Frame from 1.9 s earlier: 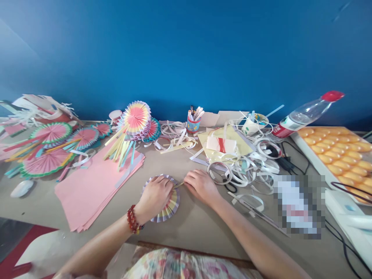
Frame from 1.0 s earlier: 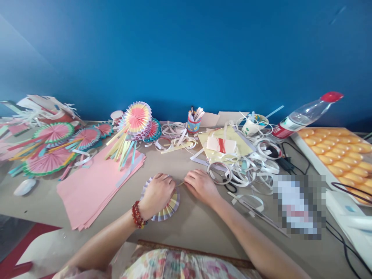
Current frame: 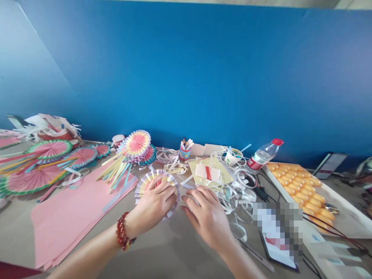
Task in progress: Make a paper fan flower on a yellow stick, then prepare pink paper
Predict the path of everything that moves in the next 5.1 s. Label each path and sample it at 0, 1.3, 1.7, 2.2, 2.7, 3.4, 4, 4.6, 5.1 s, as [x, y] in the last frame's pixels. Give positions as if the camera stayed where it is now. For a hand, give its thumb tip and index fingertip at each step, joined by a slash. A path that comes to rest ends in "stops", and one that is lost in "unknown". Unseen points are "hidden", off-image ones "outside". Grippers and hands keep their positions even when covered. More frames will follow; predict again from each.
pink, yellow and lilac paper fan flower with yellow sticks: [157, 192] [182, 170] [181, 169] [182, 167] [185, 169] [186, 171] [187, 170] [183, 167] [184, 162]
left hand: [173, 198]/[172, 202] [176, 179]/[177, 168] [175, 176]/[176, 168] [177, 173]/[176, 168] [181, 177]/[182, 173] [179, 176]/[182, 174] [178, 174]/[181, 172] [175, 169]/[179, 168] [178, 173]/[181, 165]
right hand: [186, 205]/[182, 202] [206, 190]/[200, 184] [199, 192]/[200, 175] [199, 188]/[201, 173] [203, 180]/[199, 179] [202, 180]/[198, 184] [198, 179]/[196, 183] [198, 179]/[196, 182] [196, 178]/[196, 180]

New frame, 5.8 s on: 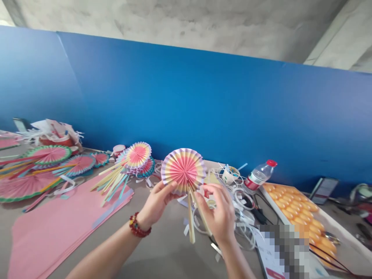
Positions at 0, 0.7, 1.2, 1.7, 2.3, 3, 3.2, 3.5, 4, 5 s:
pink, yellow and lilac paper fan flower with yellow sticks: [184, 171] [186, 178] [188, 184] [188, 188] [186, 194] [166, 200] [166, 203] stops
left hand: [178, 182]/[182, 180] [176, 181]/[178, 179] [180, 183]/[181, 182] [180, 189]/[180, 187] [172, 188]/[175, 185] [158, 200]/[159, 199] [158, 203]/[159, 203] [158, 204]/[159, 202] [154, 205]/[159, 204] [158, 208]/[167, 203]
right hand: [201, 193]/[204, 189] [199, 188]/[197, 184] [199, 188]/[197, 185] [199, 188]/[197, 182] [197, 192]/[194, 183] [195, 222]/[188, 214] [185, 226]/[178, 215] [184, 224]/[178, 215] [181, 226]/[177, 220] [178, 230]/[173, 221]

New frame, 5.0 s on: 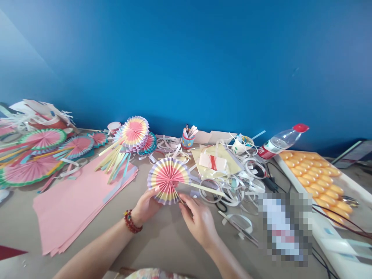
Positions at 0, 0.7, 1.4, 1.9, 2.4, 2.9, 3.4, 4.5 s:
pink, yellow and lilac paper fan flower with yellow sticks: [170, 181] [170, 179] [169, 174] [171, 178] [169, 190] stops
left hand: [161, 187]/[170, 180] [161, 186]/[169, 183] [164, 185]/[167, 181] [159, 180]/[157, 170] [169, 198]/[176, 198] [179, 195]/[179, 199] stops
right hand: [184, 204]/[178, 196] [180, 204]/[176, 196] [188, 200]/[189, 194] [185, 200]/[185, 206] [184, 206]/[187, 213] [189, 205]/[189, 205] stops

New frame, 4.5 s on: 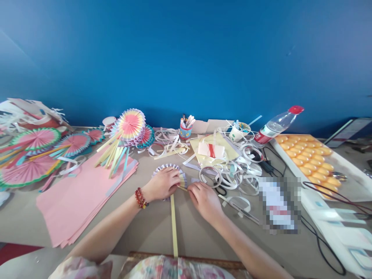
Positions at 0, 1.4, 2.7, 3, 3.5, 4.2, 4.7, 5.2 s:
left hand: [178, 184]/[179, 185] [178, 179]/[179, 180] [179, 178]/[178, 182] [176, 182]/[180, 182] [180, 180]/[181, 181] [161, 183]/[159, 174] [165, 192]/[165, 194] [163, 186]/[161, 185]
right hand: [190, 190]/[189, 192] [183, 181]/[183, 183] [182, 183]/[182, 184] [186, 181]/[184, 182] [187, 184]/[186, 183] [181, 193]/[185, 193] [182, 196]/[181, 191] [184, 190]/[185, 188]

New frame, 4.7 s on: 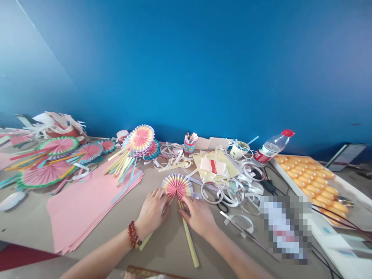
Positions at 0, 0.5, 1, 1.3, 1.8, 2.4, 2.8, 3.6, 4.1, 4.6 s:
pink, yellow and lilac paper fan flower with yellow sticks: [177, 189] [177, 190] [177, 191] [176, 190] [174, 192] [170, 185] [172, 179] [131, 121] [157, 131] [204, 177]
left hand: [167, 204]/[168, 205] [166, 197]/[164, 195] [167, 205]/[168, 198] [164, 205]/[167, 204] [163, 208]/[164, 211] [155, 200]/[157, 199] [153, 196]/[156, 194] [122, 141]/[124, 140] [145, 151]/[144, 151] [190, 204]/[191, 200]
right hand: [183, 210]/[183, 204] [186, 204]/[187, 201] [182, 210]/[182, 208] [180, 212]/[177, 208] [180, 213]/[175, 208] [183, 208]/[177, 206] [184, 205]/[180, 202] [184, 204]/[180, 203] [184, 204]/[180, 202] [193, 202]/[191, 200]

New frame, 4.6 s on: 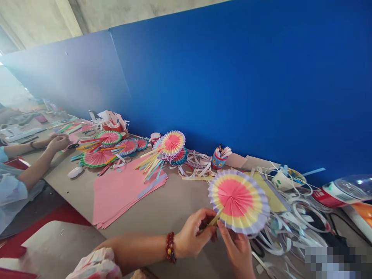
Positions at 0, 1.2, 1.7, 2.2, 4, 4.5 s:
pink, yellow and lilac paper fan flower with yellow sticks: [236, 201] [221, 193] [221, 195] [219, 195] [238, 209] [244, 209]
left hand: [216, 227]/[217, 223] [208, 213]/[205, 214] [200, 205]/[199, 210] [200, 210]/[200, 212] [212, 224]/[214, 224] [214, 225]/[212, 220]
right hand: [218, 226]/[215, 222] [224, 218]/[217, 220] [222, 219]/[213, 221] [217, 218]/[208, 221] unknown

